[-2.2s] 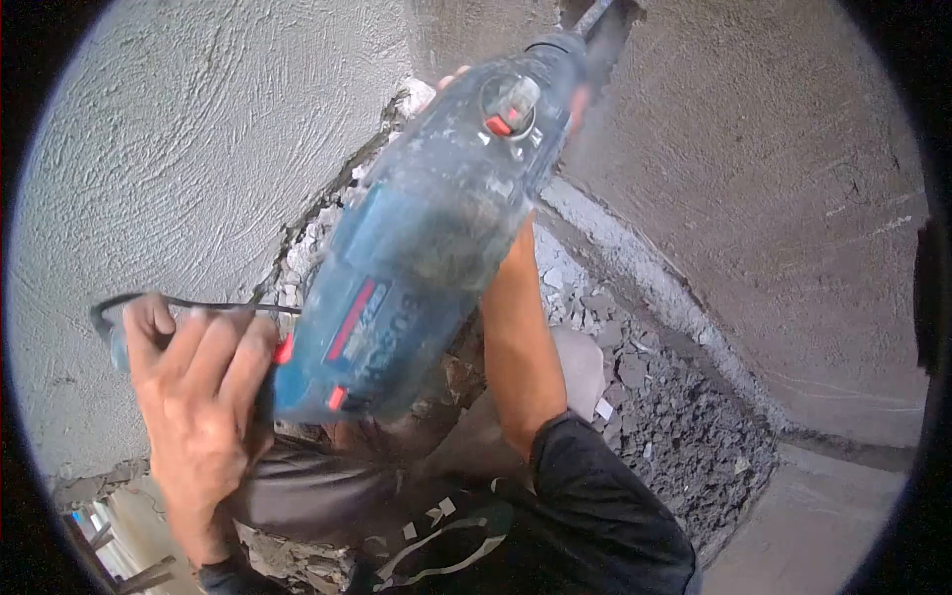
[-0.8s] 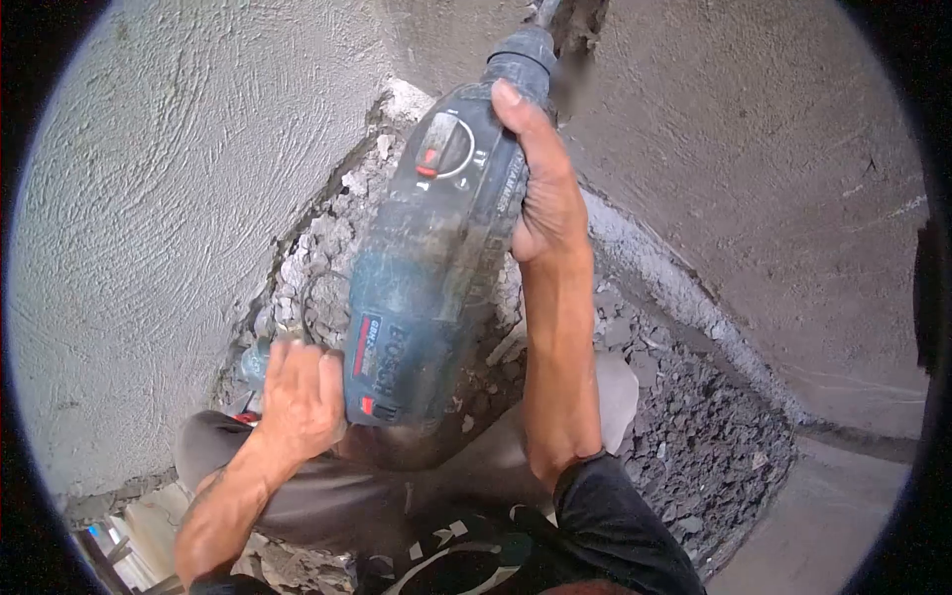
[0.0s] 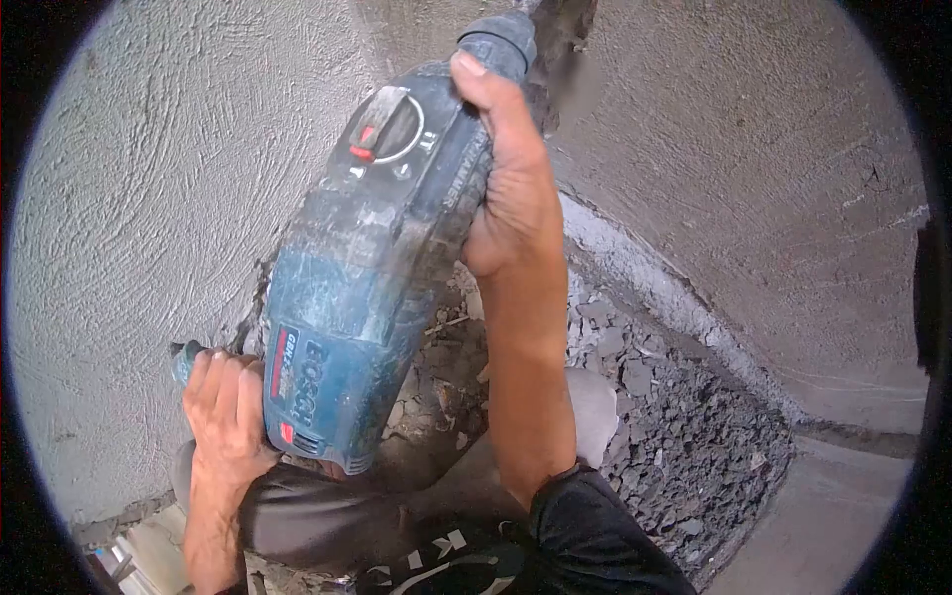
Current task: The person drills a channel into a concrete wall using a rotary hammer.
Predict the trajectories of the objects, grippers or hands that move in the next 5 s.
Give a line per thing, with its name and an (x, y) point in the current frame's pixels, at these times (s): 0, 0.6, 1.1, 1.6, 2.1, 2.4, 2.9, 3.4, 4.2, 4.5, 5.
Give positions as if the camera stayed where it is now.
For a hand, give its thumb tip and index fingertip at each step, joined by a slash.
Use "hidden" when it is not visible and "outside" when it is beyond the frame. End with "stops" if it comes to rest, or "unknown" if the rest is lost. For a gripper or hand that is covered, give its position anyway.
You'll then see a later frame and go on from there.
blue Bosch rotary hammer: (372, 253) (369, 325) (379, 285) (440, 283) (391, 307) (423, 305) (466, 284) (480, 283) (488, 269) (496, 271) (493, 307)
left hand: (277, 401)/(259, 373) (306, 456)/(289, 411) (285, 384)/(280, 367) (327, 419)/(325, 414) (333, 462)/(308, 399) (373, 449)/(355, 397) (432, 395)/(416, 359) (437, 393)/(422, 356) (437, 401)/(427, 370) (444, 414)/(432, 370) (460, 429)/(445, 378)
right hand: (466, 63)/(439, 75) (430, 179)/(389, 176) (464, 135)/(429, 135) (543, 113)/(482, 110) (437, 162)/(404, 174) (442, 186)/(438, 165) (466, 199)/(474, 164) (484, 197)/(493, 161) (503, 149)/(505, 130) (515, 143)/(513, 132) (501, 205)/(512, 183)

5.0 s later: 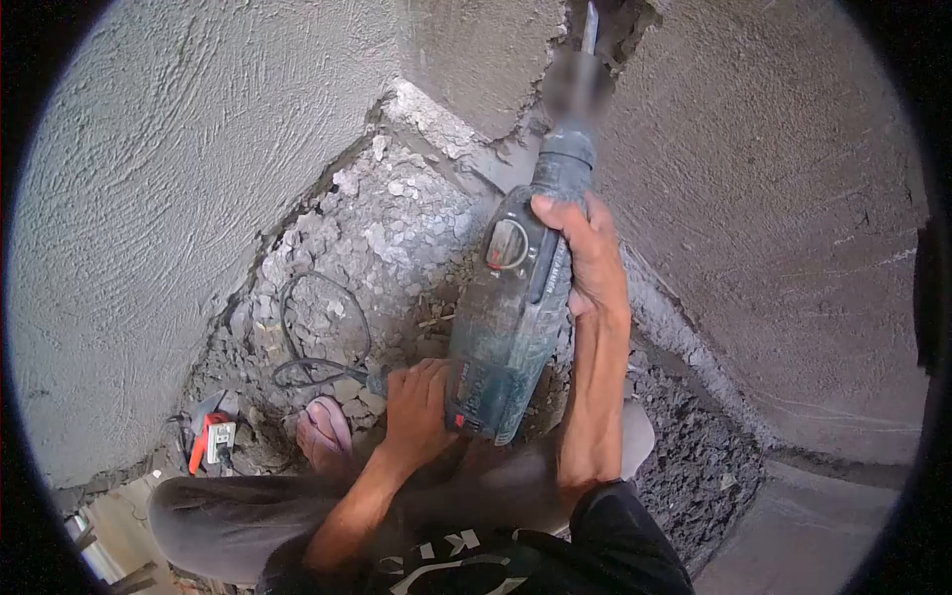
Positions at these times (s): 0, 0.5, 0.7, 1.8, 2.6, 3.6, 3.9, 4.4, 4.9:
blue Bosch rotary hammer: (512, 300) (498, 241) (498, 240) (529, 264) (503, 308) (515, 265) (497, 300) (509, 287) (487, 239)
left hand: (458, 420)/(451, 367) (432, 383)/(425, 346) (427, 377)/(422, 341) (443, 398)/(438, 364) (443, 419)/(436, 379) (442, 382)/(435, 352) (449, 412)/(425, 353) (451, 412)/(436, 346) (419, 360)/(408, 319)
right hand: (542, 203)/(544, 186) (538, 137)/(536, 130) (538, 135)/(535, 130) (579, 136)/(567, 137) (529, 221)/(527, 197) (554, 188)/(545, 151) (533, 253)/(516, 200) (546, 244)/(542, 188) (532, 178)/(505, 158)

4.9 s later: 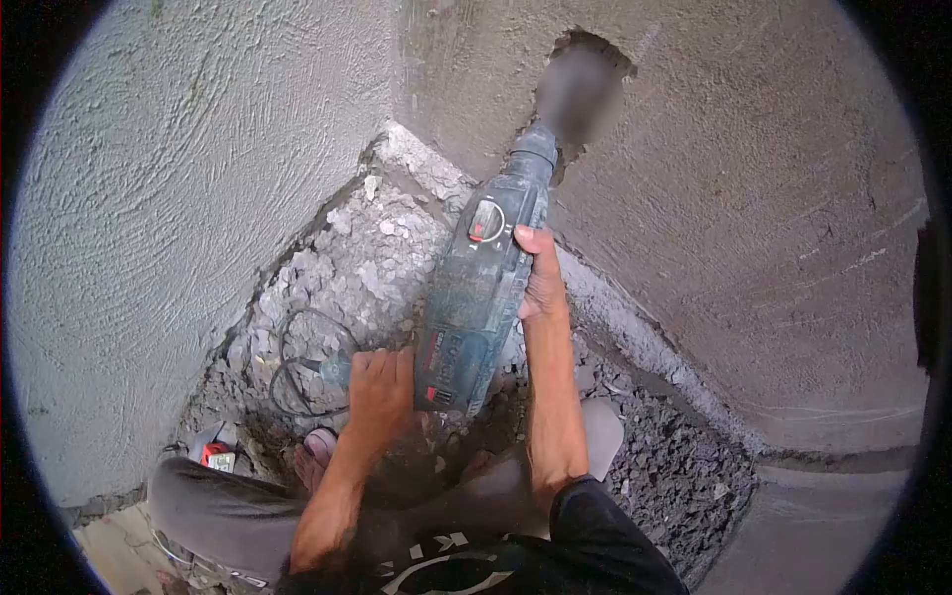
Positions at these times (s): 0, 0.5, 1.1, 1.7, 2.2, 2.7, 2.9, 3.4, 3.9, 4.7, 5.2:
blue Bosch rotary hammer: (482, 280) (491, 293) (479, 319) (498, 298) (393, 314) (380, 362) (419, 344) (441, 274) (319, 261) (313, 219) (336, 237)
left hand: (422, 390)/(412, 352) (436, 418)/(426, 359) (413, 410)/(403, 366) (426, 389)/(424, 366) (338, 403)/(333, 356) (252, 536)/(247, 444) (276, 529)/(302, 364) (363, 356)/(405, 225) (216, 347)/(252, 241) (258, 312)/(251, 255) (274, 314)/(274, 267)
right hand: (521, 225)/(497, 206) (533, 232)/(510, 206) (528, 270)/(509, 242) (541, 243)/(543, 210) (431, 256)/(479, 220) (463, 244)/(405, 242) (514, 220)/(460, 218) (515, 219)/(465, 211) (431, 175)/(406, 189) (333, 126)/(408, 136) (358, 145)/(433, 157)

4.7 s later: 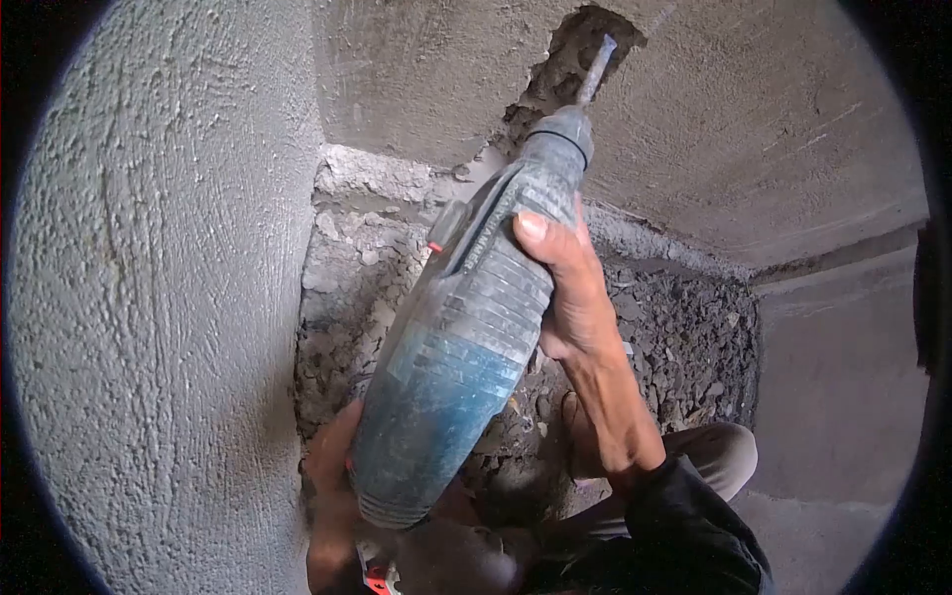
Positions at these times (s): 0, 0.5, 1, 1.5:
blue Bosch rotary hammer: (464, 327) (472, 324) (419, 293) (432, 271)
left hand: (405, 450)/(358, 407) (407, 435)/(371, 392) (373, 429)/(384, 387) (333, 400)/(386, 358)
right hand: (525, 216)/(524, 178) (528, 221)/(531, 188) (478, 191)/(476, 175) (469, 166)/(489, 154)

